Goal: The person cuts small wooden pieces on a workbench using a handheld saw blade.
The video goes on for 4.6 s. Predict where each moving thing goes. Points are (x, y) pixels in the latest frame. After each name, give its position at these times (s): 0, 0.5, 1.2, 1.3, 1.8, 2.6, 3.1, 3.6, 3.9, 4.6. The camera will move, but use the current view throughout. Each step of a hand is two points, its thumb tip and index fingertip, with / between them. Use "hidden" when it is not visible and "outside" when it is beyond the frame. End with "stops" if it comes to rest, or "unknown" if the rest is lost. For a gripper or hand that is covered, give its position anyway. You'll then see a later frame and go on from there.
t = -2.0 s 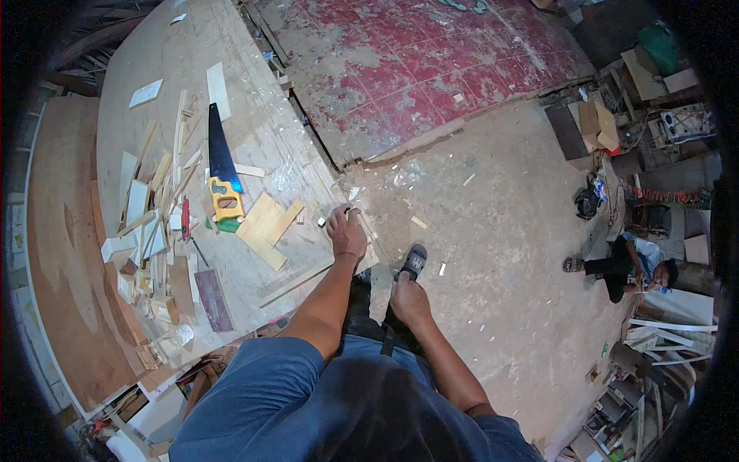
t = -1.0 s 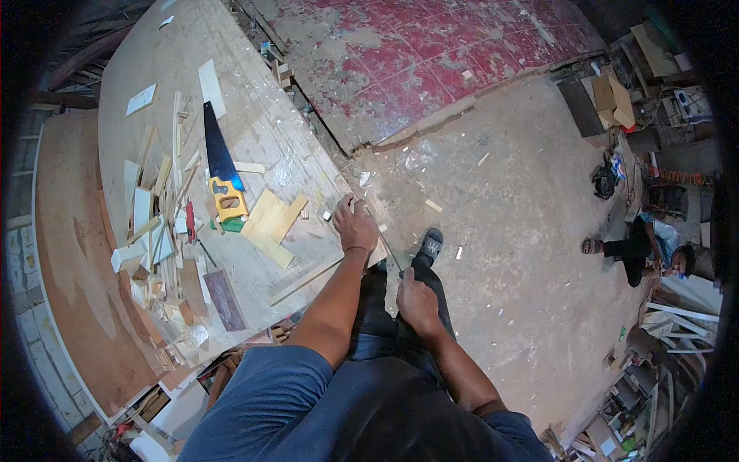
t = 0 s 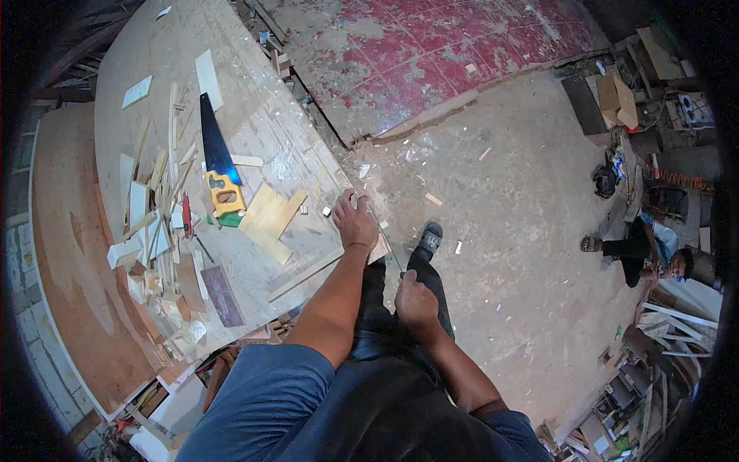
thin saw blade with black handle: (394, 255) (391, 252) (387, 240) (386, 243) (381, 228) (382, 234) (383, 235) (380, 230) stops
right hand: (402, 281)/(410, 281) (402, 278)/(408, 276) (395, 265)/(401, 262) (395, 267)/(401, 266) (390, 253)/(395, 250) (388, 253)/(394, 250) (390, 255)/(395, 254) (389, 250)/(393, 249) stops

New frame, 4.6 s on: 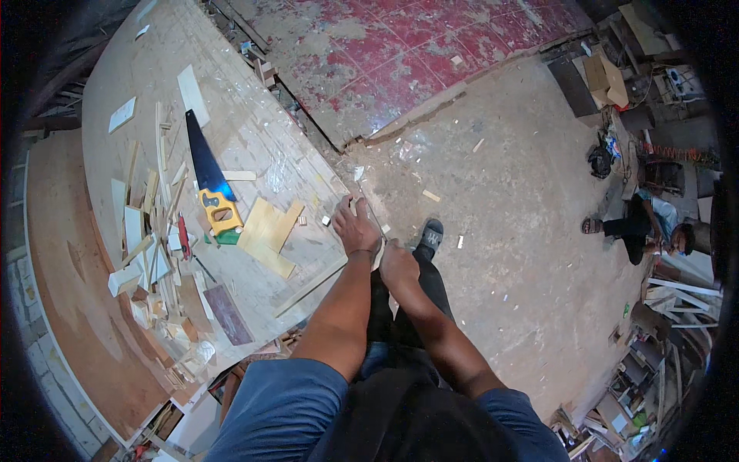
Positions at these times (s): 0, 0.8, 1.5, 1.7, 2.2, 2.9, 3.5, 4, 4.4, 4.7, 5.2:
right hand: (388, 252)/(395, 249) (391, 260)/(396, 257) (391, 256)/(395, 255) (392, 263)/(396, 261) (391, 258)/(395, 261) (388, 249)/(392, 252) (388, 249)/(391, 251) (392, 264)/(394, 267) (386, 252)/(390, 256) (386, 252)/(389, 258) (383, 249)/(387, 251)

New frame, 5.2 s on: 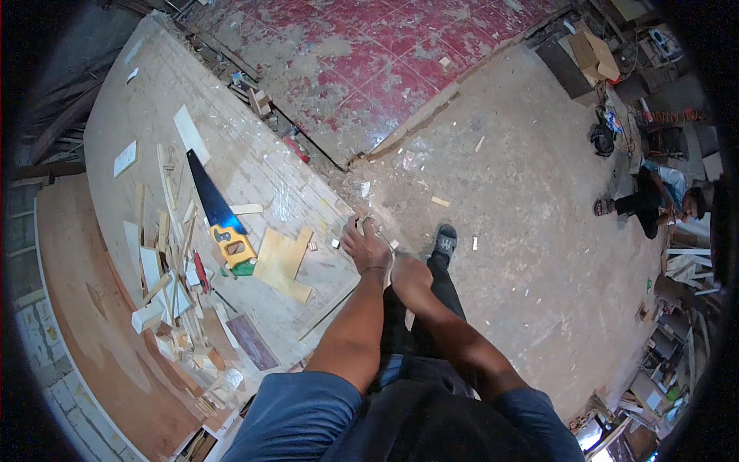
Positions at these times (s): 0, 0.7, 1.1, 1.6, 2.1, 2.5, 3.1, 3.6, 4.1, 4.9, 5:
thin saw blade with black handle: (388, 245) (386, 242) (390, 256) (388, 245) (388, 246) (391, 249) (391, 246) (395, 248) (396, 258) (394, 246) (391, 247)

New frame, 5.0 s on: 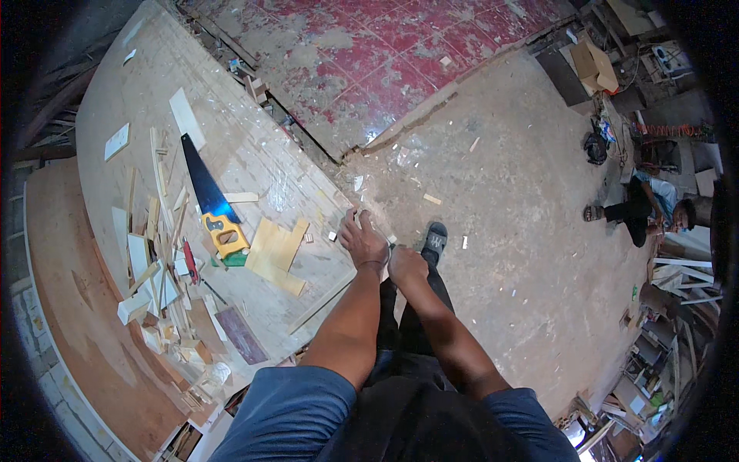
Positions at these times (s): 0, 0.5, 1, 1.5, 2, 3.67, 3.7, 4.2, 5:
thin saw blade with black handle: (387, 241) (394, 254) (386, 244) (389, 248) (395, 251) (393, 249) (393, 253) (391, 244) (392, 257)
long thin wooden strip: (338, 288) (335, 289) (338, 290) (317, 297) (320, 302) (320, 302) (319, 304) (319, 302) (316, 307)
left hand: (372, 228)/(367, 211) (368, 230)/(363, 214) (369, 230)/(364, 212) (383, 253)/(388, 232) (384, 254)/(397, 237) (383, 249)/(390, 232) (383, 249)/(389, 233) (384, 248)/(390, 231) (379, 250)/(385, 233)
right hand: (396, 257)/(400, 257) (404, 272)/(408, 272) (399, 259)/(401, 259) (396, 259)/(399, 260) (398, 262)/(402, 261) (403, 265)/(406, 263) (404, 267)/(407, 265) (403, 261)/(406, 261) (400, 270)/(401, 268)

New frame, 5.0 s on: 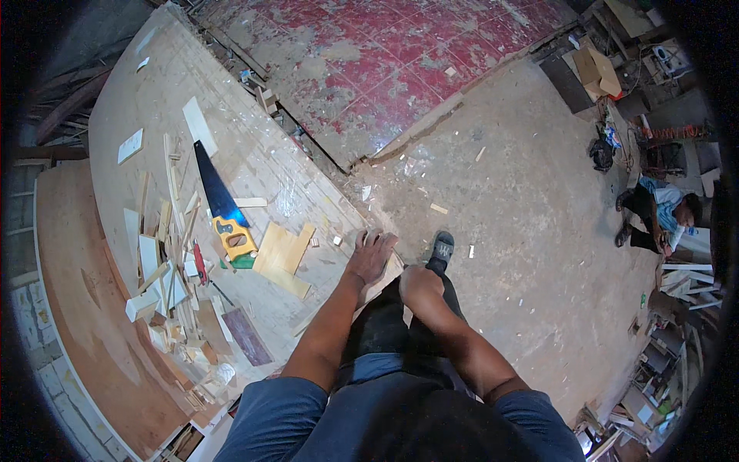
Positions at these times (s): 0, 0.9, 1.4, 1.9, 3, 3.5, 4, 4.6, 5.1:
thin saw blade with black handle: (400, 260) (429, 215) (424, 199) (392, 207) (404, 195) (389, 197) (389, 197) (394, 239) (394, 248)
long thin wooden strip: (323, 307) (325, 305) (330, 300) (332, 297) (340, 291) stops
left hand: (387, 254)/(393, 238) (391, 252)/(398, 235) (392, 248)/(395, 226) (392, 250)/(384, 230) (387, 252)/(380, 241) (388, 251)/(383, 239) (392, 248)/(384, 235) stops
right hand: (406, 273)/(408, 271) (434, 253)/(440, 252) (413, 232)/(420, 227) (399, 242)/(404, 232) (401, 237)/(407, 232) (394, 242)/(398, 233) (395, 241)/(400, 233) (406, 259)/(415, 258) (410, 277)/(420, 272)

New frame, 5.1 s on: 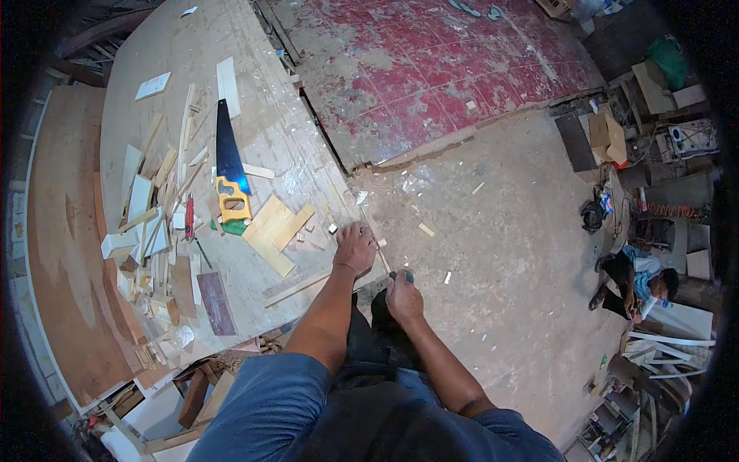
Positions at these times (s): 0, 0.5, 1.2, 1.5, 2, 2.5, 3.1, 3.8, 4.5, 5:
right hand: (389, 281)/(399, 279) (392, 284)/(403, 283) (393, 289)/(406, 288) (397, 290)/(406, 291) (395, 291)/(403, 293) (394, 291)/(402, 293) (395, 291)/(403, 294) (397, 288)/(401, 285) (394, 282)/(398, 280) (391, 277)/(394, 279)

